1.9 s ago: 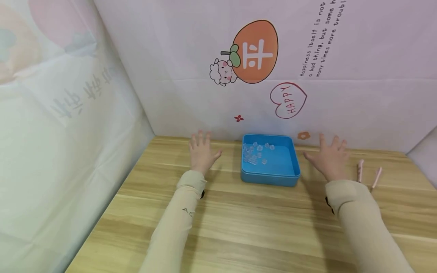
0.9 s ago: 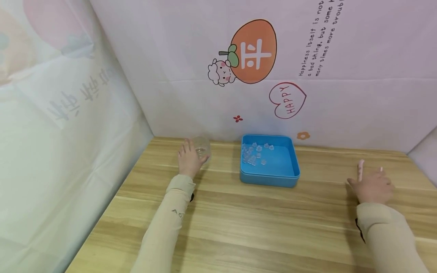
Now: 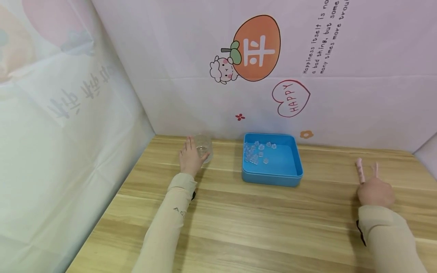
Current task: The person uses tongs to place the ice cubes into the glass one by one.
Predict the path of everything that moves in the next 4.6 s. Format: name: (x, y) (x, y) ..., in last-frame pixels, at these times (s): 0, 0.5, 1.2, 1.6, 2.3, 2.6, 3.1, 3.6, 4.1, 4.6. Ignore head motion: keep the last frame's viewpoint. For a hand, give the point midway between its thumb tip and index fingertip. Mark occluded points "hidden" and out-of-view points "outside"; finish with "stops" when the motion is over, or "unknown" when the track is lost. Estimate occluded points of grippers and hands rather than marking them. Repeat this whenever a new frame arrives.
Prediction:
clear glass: (203, 149) (203, 149) (205, 151) (207, 151) (214, 153) (219, 154) (224, 154) (229, 155) hidden hidden
pink tongs: (369, 176) (362, 173) (358, 165) (341, 149) (291, 152) (284, 160) (279, 162) (279, 163) (281, 161) (279, 150)
clear ice cube: (266, 161) (266, 161) (266, 161) (266, 161) (266, 161) (266, 161) (266, 161) (265, 161) (268, 158) (264, 146)
left hand: (204, 145) (204, 145) (207, 146) (209, 147) (216, 149) (221, 149) (228, 151) (231, 151) unknown
right hand: (373, 188) (366, 185) (368, 175) (349, 158) (306, 158) (297, 164) (291, 166) (290, 166) (293, 165) (292, 155)

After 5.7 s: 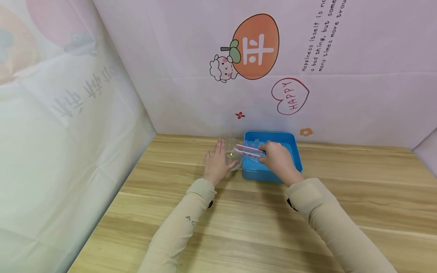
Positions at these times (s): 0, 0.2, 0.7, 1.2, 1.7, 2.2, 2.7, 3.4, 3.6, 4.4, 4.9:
pink tongs: (251, 151) (251, 151) (257, 144) (269, 154) (270, 159) (269, 159) (269, 160) (274, 159) (275, 157) (277, 146) (264, 142)
clear ice cube: (256, 159) (256, 159) (256, 159) (256, 159) (256, 159) (257, 159) (257, 158) (260, 158) (262, 155) (262, 142) (249, 138)
right hand: (263, 155) (263, 156) (270, 149) (281, 157) (282, 162) (280, 163) (281, 163) (285, 162) (287, 161) (290, 149) (278, 146)

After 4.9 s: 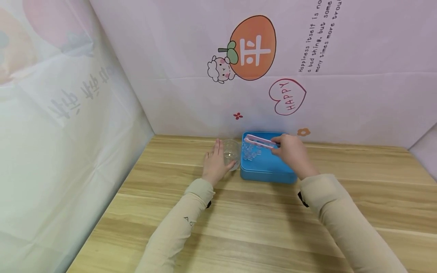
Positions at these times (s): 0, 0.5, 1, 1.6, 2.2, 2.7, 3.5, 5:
pink tongs: (262, 142) (252, 148) (249, 151) (248, 150) (255, 143) (264, 145) (270, 152) (269, 157)
clear ice cube: (247, 139) (237, 146) (234, 149) (233, 152) hidden hidden hidden hidden
right hand: (275, 146) (265, 151) (261, 154) (261, 154) (267, 148) (277, 149) (282, 156) (282, 160)

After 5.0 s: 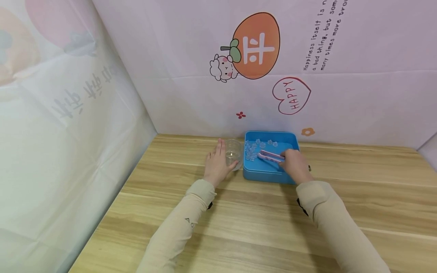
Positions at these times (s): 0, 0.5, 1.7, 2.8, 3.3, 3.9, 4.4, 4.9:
pink tongs: (272, 157) (276, 155) (262, 145) (251, 152) (252, 148) (265, 142) (272, 148) (272, 152)
clear ice cube: (260, 154) (263, 151) (246, 141) (236, 149) hidden hidden hidden hidden
right hand: (285, 160) (289, 158) (274, 150) (264, 156) (265, 152) (278, 147) (284, 151) (284, 154)

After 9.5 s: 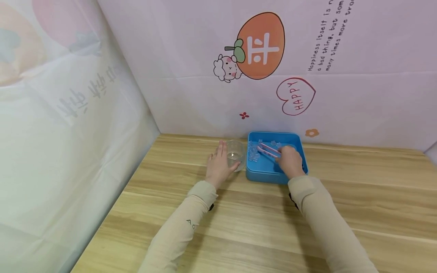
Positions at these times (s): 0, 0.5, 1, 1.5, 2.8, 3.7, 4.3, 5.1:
pink tongs: (270, 152) (275, 151) (279, 148) (280, 145) (255, 153) (255, 150) (267, 148) (269, 160)
clear ice cube: (260, 147) (264, 147) (268, 143) (268, 140) (241, 149) hidden hidden hidden
right hand: (281, 155) (286, 156) (293, 153) (295, 151) (269, 157) (270, 156) (280, 154) (281, 163)

